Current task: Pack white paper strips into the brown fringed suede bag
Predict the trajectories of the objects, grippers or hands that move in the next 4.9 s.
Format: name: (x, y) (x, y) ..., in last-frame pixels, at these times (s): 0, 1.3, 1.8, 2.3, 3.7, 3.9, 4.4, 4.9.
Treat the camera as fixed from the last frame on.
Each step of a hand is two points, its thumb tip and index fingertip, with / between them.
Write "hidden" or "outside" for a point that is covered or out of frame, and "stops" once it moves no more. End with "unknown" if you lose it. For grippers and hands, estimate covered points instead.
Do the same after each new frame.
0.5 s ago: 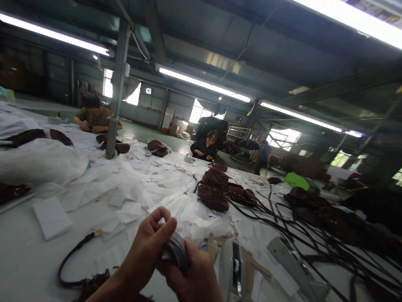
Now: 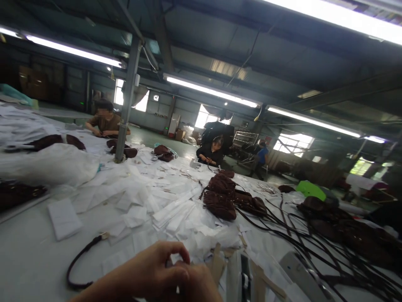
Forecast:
coiled strap in translucent wrap: (173, 281) (159, 250) (144, 245) (131, 255) (128, 251) (139, 249) (132, 259) (150, 284)
left hand: (187, 273)/(188, 263) (160, 218)/(155, 227) (148, 218)/(141, 222) (136, 227)/(129, 232) (135, 226)/(130, 232) (151, 229)/(146, 232) (145, 228)/(142, 235) (147, 246)/(148, 260)

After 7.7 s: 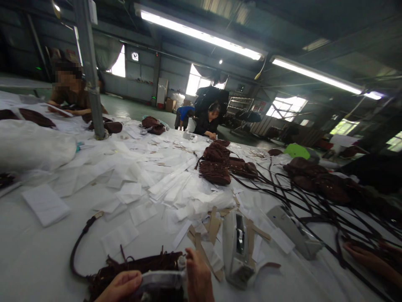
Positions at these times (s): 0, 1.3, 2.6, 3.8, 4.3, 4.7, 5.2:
coiled strap in translucent wrap: (158, 285) (149, 268) (150, 265) (152, 262) (152, 259) stops
left hand: (142, 269)/(141, 283) (133, 259)/(134, 272) (131, 267)/(133, 269) (133, 264)/(133, 262) unknown
right hand: (188, 260)/(183, 252) (147, 275)/(146, 288) (129, 272)/(131, 277) unknown

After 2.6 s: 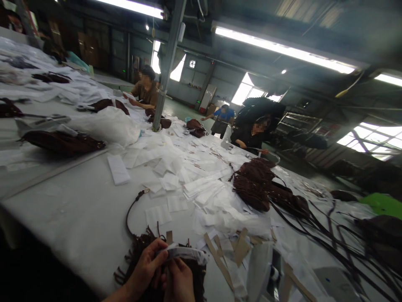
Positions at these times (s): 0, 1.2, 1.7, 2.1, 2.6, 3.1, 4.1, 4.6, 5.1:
coiled strap in translucent wrap: (182, 256) (186, 254) (185, 251) (184, 249) (185, 252) (188, 257) (188, 264) (188, 283) (188, 288)
white paper strip with brown backing: (170, 240) hidden hidden hidden (173, 246) (177, 244) (197, 247) (191, 268) (191, 274)

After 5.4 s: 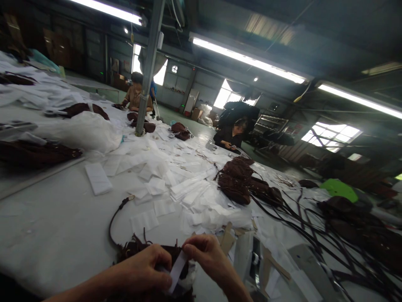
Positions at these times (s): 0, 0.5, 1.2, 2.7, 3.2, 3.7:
coiled strap in translucent wrap: (179, 279) (170, 287) (163, 281) (180, 263) (177, 263) (187, 287)
white paper strip with brown backing: (178, 268) (174, 284) hidden (174, 269) (171, 260) (179, 288)
left hand: (169, 282)/(172, 286) (165, 292)/(169, 292) (166, 285)/(168, 289) (175, 252)/(171, 264) (172, 247)/(168, 260) (183, 271)/(175, 282)
right hand: (184, 246)/(182, 252) (180, 279)/(171, 270) (176, 273)/(169, 277) (171, 273)/(171, 291) unknown

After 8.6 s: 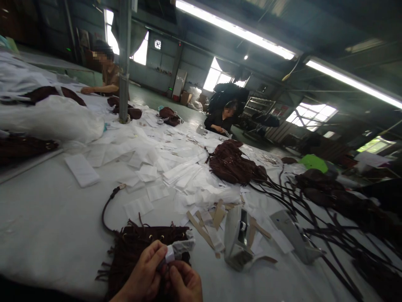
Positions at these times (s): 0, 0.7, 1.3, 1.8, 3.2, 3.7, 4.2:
brown fringed suede bag: (146, 258) (146, 258) (146, 258) (146, 258) (154, 250) (151, 248) (149, 246)
coiled strap in translucent wrap: (176, 253) (177, 255) (159, 279) (157, 275) (168, 230) (169, 247) hidden
white paper strip with brown backing: (170, 253) (172, 257) hidden hidden (173, 226) hidden hidden
left hand: (167, 244)/(165, 258) (171, 247)/(168, 258) (171, 260)/(165, 269) (163, 248)/(165, 255) (171, 268)/(170, 272) unknown
right hand: (171, 265)/(166, 269) (172, 261)/(174, 272) (167, 267)/(158, 255) (164, 263)/(155, 249) (173, 228)/(166, 220) (173, 241)/(169, 241) (168, 223)/(167, 232)

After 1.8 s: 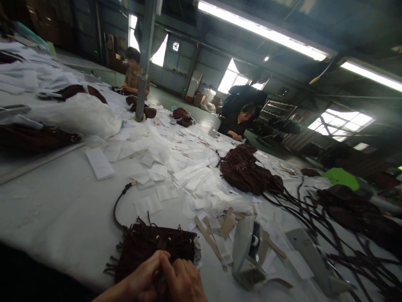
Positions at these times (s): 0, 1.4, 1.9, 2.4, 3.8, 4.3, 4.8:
brown fringed suede bag: (154, 256) (161, 254) (159, 250) (156, 248) (176, 246) (161, 218) (164, 196)
coiled strap in translucent wrap: (162, 281) (178, 236) (177, 254) hidden hidden hidden hidden
left hand: (170, 254)/(172, 261) (178, 278)/(177, 283) unknown
right hand: (170, 269)/(162, 253) (183, 234)/(175, 225) (181, 248)/(176, 247) (177, 227)/(175, 236) (186, 250)/(184, 240) unknown

